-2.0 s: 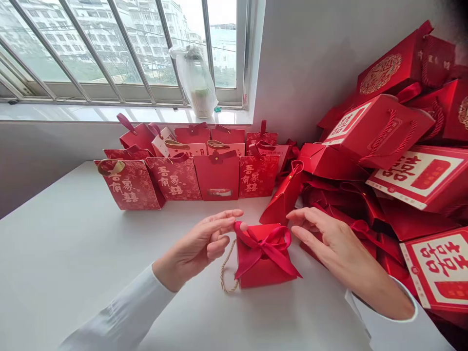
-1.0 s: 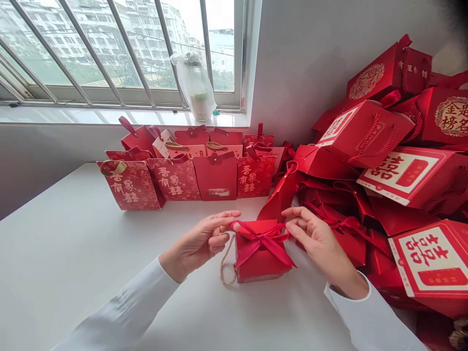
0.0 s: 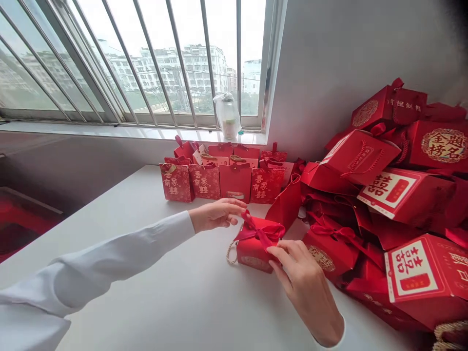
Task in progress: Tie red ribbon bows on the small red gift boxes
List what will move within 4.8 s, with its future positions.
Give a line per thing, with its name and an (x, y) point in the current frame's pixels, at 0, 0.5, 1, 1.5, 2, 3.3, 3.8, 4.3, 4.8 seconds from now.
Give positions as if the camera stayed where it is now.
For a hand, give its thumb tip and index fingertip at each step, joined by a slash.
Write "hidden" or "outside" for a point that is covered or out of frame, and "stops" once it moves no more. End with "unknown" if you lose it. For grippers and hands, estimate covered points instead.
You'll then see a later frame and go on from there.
left hand: (250, 212)/(247, 207) (252, 215)/(248, 204) (253, 237)/(235, 241) (253, 250)/(235, 253) (250, 253)/(235, 257) (248, 226)/(245, 229) (251, 222)/(247, 226) (260, 240)/(262, 244) (254, 229)/(255, 231)
right hand: (279, 258)/(267, 252) (281, 254)/(272, 253) (255, 227)/(256, 233) (257, 228)/(257, 236) (272, 219)/(266, 222) (255, 230)/(255, 233) (265, 232)/(263, 231) (277, 226)/(271, 219) (278, 236)/(270, 230)

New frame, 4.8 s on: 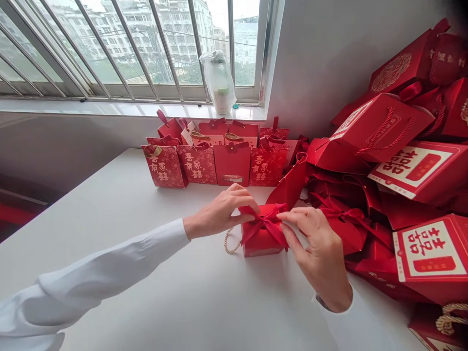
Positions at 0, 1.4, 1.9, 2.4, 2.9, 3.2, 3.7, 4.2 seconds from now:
left hand: (257, 216)/(258, 217) (258, 218)/(258, 221) (260, 219)/(259, 224) (259, 220)/(259, 223) (259, 220)/(262, 223) (254, 219)/(257, 211) (255, 214)/(249, 216) (248, 210)/(248, 210)
right hand: (285, 224)/(276, 217) (248, 252)/(239, 250) (247, 255)/(236, 254) (279, 212)/(279, 209) (279, 210)/(282, 223) (284, 214)/(286, 211) (272, 230)/(274, 239) (273, 230)/(275, 239)

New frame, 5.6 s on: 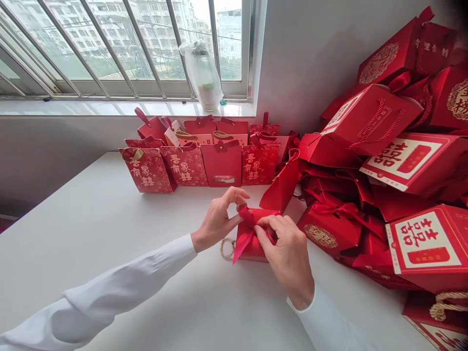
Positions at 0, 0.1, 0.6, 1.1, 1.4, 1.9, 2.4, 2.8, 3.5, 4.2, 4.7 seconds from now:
small red gift box with ribbon bow and gold cord handle: (254, 236) (254, 236) (254, 237) (254, 236) (254, 237) (260, 239) (265, 240) (263, 240) (265, 240) (270, 242) (272, 242)
left hand: (244, 211)/(247, 201) (243, 211)/(247, 200) (248, 209)/(252, 199) (251, 206)/(251, 196) (258, 204)/(254, 203) (252, 211)/(248, 201) (259, 248)/(261, 246) (248, 244)/(255, 252) (254, 245)/(259, 248) (272, 219)/(268, 228) (269, 221)/(267, 231)
right hand: (261, 227)/(257, 230) (261, 228)/(258, 233) (260, 228)/(255, 227) (261, 230)/(259, 235) (260, 230)/(257, 232) (275, 225)/(272, 221) (279, 216)/(276, 219) (282, 222)/(280, 219) (276, 218)/(282, 225) (280, 226)/(285, 228) (289, 213)/(290, 223)

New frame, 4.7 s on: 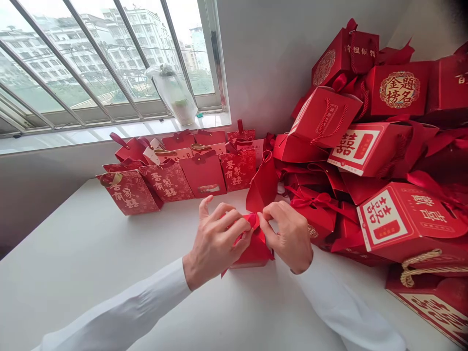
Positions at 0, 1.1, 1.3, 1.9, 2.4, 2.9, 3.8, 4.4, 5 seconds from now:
left hand: (247, 225)/(247, 234) (235, 216)/(233, 209) (236, 220)/(232, 213) (234, 224)/(233, 220) (231, 234)/(232, 236) (239, 233)/(235, 223) (237, 221)/(233, 225) (237, 220)/(233, 220) (224, 203)/(225, 206)
right hand: (266, 214)/(267, 224) (255, 215)/(263, 219) (255, 217)/(259, 217) (256, 219)/(260, 223) (257, 224)/(260, 232) (261, 224)/(262, 229) (268, 231)/(269, 220) (266, 259)/(267, 253) (275, 270)/(273, 254)

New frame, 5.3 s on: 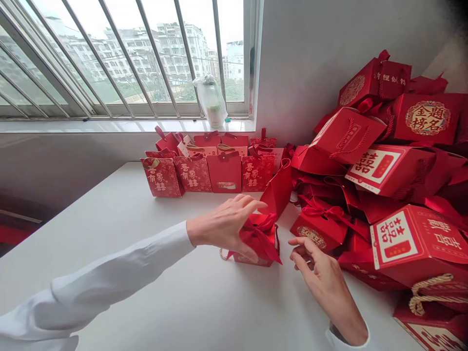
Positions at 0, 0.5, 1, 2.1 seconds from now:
small red gift box with ribbon bow and gold cord handle: (257, 241) (256, 242) (254, 244) (245, 246)
left hand: (262, 256)/(270, 211) (249, 207)/(250, 195) (230, 236)/(231, 226) (213, 242)/(219, 213)
right hand: (294, 253)/(290, 248) (279, 241)/(278, 243) (275, 241)/(275, 244) (287, 254)/(289, 237)

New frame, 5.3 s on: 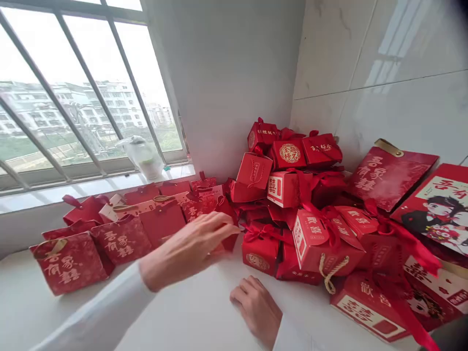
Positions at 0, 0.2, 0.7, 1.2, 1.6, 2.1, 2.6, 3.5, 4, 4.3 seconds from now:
small red gift box with ribbon bow and gold emblem: (262, 250) (262, 250) (267, 256) (213, 292) (213, 286) (216, 284) (213, 282) (223, 283) (223, 282) (221, 280)
left hand: (223, 252)/(235, 234) (266, 263)/(273, 221) (263, 270)/(272, 225) (190, 317)/(216, 267) (209, 306)/(211, 257) (195, 286)/(191, 291) (192, 263)/(191, 265) (200, 287)/(219, 282) (200, 288)/(221, 281) (207, 278)/(216, 265)
right hand: (242, 298)/(235, 304) (242, 295)/(235, 301) (247, 301)/(238, 305) (242, 297)/(234, 302) (239, 258)/(237, 255) (224, 269)/(218, 271) (231, 268)/(225, 272) (229, 260)/(228, 267) (233, 256)/(231, 262) (223, 269)/(223, 268)

